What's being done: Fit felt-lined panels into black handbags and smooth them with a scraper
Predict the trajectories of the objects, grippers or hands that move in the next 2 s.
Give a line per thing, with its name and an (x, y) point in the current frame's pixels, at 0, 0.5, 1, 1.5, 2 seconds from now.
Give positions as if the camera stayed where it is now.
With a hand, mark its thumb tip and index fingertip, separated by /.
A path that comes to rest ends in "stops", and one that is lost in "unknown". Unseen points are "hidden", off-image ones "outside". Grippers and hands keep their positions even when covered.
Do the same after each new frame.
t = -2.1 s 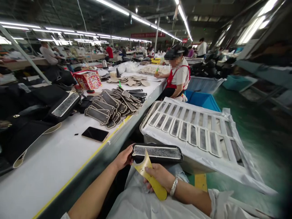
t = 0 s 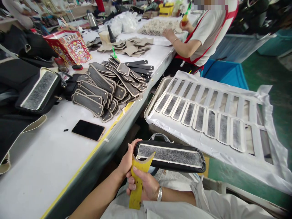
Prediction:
yellow scraper: (139, 177) (142, 175) (143, 175) (145, 181) (151, 180)
black handbag: (170, 156) (171, 157) (172, 157) (172, 159) (175, 161)
left hand: (129, 143)/(140, 140) (132, 144)/(141, 141) (137, 144)/(141, 142) (139, 146)/(141, 142) (152, 149)/(147, 147)
right hand: (136, 166)/(129, 175) (138, 166)/(131, 177) (139, 166)/(133, 179) (140, 169)/(135, 177) (142, 179)/(140, 180)

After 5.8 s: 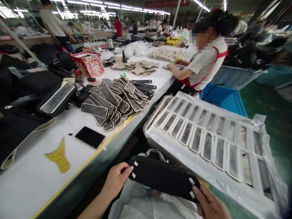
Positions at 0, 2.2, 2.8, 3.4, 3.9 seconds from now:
black handbag: (161, 170) (167, 178) (163, 179) (162, 173) (164, 171)
left hand: (133, 166)/(130, 174) (168, 184)/(166, 174) (183, 193)/(187, 186) (181, 191)/(186, 183) (163, 186)/(169, 175)

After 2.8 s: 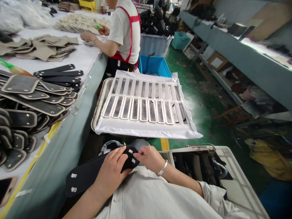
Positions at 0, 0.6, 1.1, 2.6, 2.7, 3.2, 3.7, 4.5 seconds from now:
black handbag: (104, 170) (103, 165) (105, 161) (103, 162) (101, 162) (102, 161) (102, 161) (89, 167)
black panel with white tabs: (101, 171) (101, 168) (104, 168) (103, 169) (101, 169) (100, 171) (101, 168) (92, 169)
left hand: (127, 166)/(128, 159) (125, 167)/(127, 157) (111, 174)/(110, 163) (69, 175)/(63, 179) (67, 180)/(61, 192) (60, 188)/(60, 204) (63, 181)/(64, 193) (58, 183)/(55, 195)
right hand: (134, 154)/(142, 160) (135, 154)/(134, 148) (132, 151)/(128, 146) (125, 172)/(115, 152) (125, 171)/(115, 152) (125, 170)/(115, 151) (125, 169)/(115, 151) (84, 186)/(75, 166)

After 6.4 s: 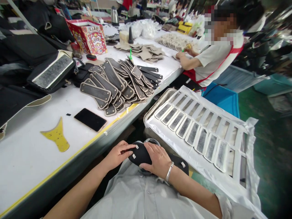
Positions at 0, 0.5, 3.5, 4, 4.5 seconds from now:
black handbag: (156, 156) (159, 157) hidden (168, 154) (166, 159)
black panel with white tabs: (158, 160) (160, 161) hidden (166, 157) (163, 163)

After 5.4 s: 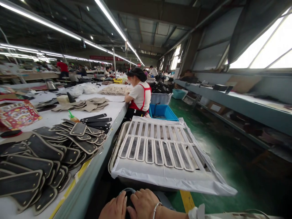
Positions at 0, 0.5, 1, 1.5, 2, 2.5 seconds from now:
black handbag: (129, 204) (124, 216) outside outside outside outside
black panel with white tabs: (129, 210) (124, 217) outside outside outside outside
left hand: (123, 199)/(125, 192) (84, 202)/(84, 196) (106, 201)/(112, 195) (110, 207)/(111, 198) outside/(121, 207) outside/(121, 212)

